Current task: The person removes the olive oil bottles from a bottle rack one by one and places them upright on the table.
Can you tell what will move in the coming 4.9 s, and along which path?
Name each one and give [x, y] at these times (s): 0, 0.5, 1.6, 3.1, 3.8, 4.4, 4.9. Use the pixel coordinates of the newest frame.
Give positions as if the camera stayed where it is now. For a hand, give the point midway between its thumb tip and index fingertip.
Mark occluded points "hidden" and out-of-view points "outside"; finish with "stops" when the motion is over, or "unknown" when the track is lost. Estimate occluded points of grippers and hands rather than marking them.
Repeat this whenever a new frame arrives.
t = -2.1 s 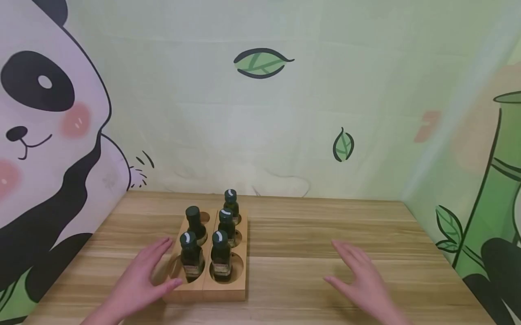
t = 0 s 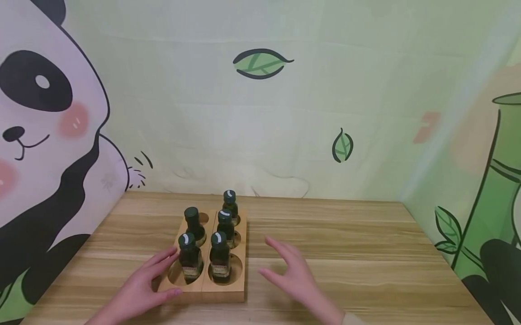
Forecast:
small dark green olive oil bottle: [220, 257] [220, 257] [220, 257] [220, 255] [246, 235] [279, 226] [289, 223]
right hand: [260, 245] [249, 242] [223, 236] [219, 230] [247, 213] [277, 205] [286, 201]

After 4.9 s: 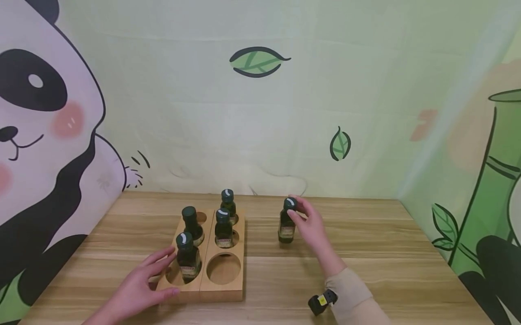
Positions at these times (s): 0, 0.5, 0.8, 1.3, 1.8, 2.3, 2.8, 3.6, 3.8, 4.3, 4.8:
small dark green olive oil bottle: [287, 221] [285, 215] [283, 213] stops
right hand: [284, 200] [282, 195] [280, 192] [280, 193] [279, 192] [279, 191] [281, 192] [288, 202] [289, 203] [285, 206] [274, 209]

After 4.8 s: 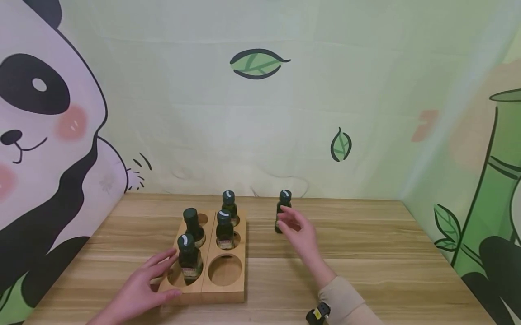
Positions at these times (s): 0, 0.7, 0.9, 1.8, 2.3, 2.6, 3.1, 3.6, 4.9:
right hand: [275, 210] [254, 215] [249, 216] [231, 214] [228, 211] [225, 210] [223, 210] [222, 211] [231, 201]

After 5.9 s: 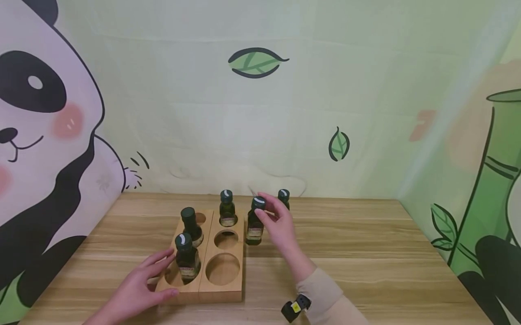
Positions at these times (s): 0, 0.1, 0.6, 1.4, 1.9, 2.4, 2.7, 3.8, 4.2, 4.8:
small dark green olive oil bottle: [256, 222] [259, 223] [277, 223] [296, 221] [299, 218] [300, 215] [300, 213] stops
right hand: [254, 198] [257, 199] [274, 200] [293, 198] [296, 196] [297, 193] [297, 192] [296, 191] [296, 191] [302, 191]

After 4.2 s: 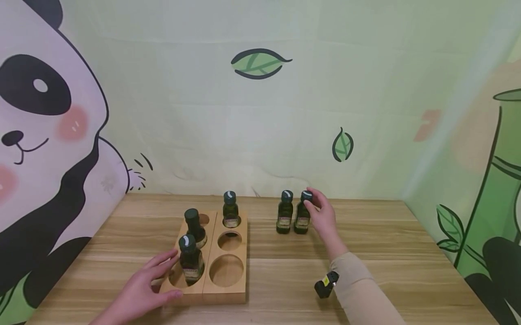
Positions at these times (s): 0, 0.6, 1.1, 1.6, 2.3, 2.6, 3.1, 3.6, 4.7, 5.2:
right hand: [300, 192] [305, 192] [309, 196] [305, 202] [284, 211] [272, 213] [256, 212] [248, 206] [234, 197] [230, 195]

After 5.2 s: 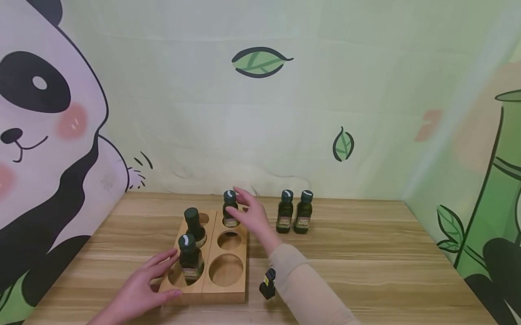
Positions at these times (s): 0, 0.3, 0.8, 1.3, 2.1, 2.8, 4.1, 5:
small dark green olive oil bottle: [230, 209] [230, 208] [231, 209] [230, 209] [234, 203] [252, 212] [304, 227] [325, 221]
right hand: [230, 194] [230, 194] [228, 193] [227, 194] [233, 184] [250, 190] [300, 204] [319, 199]

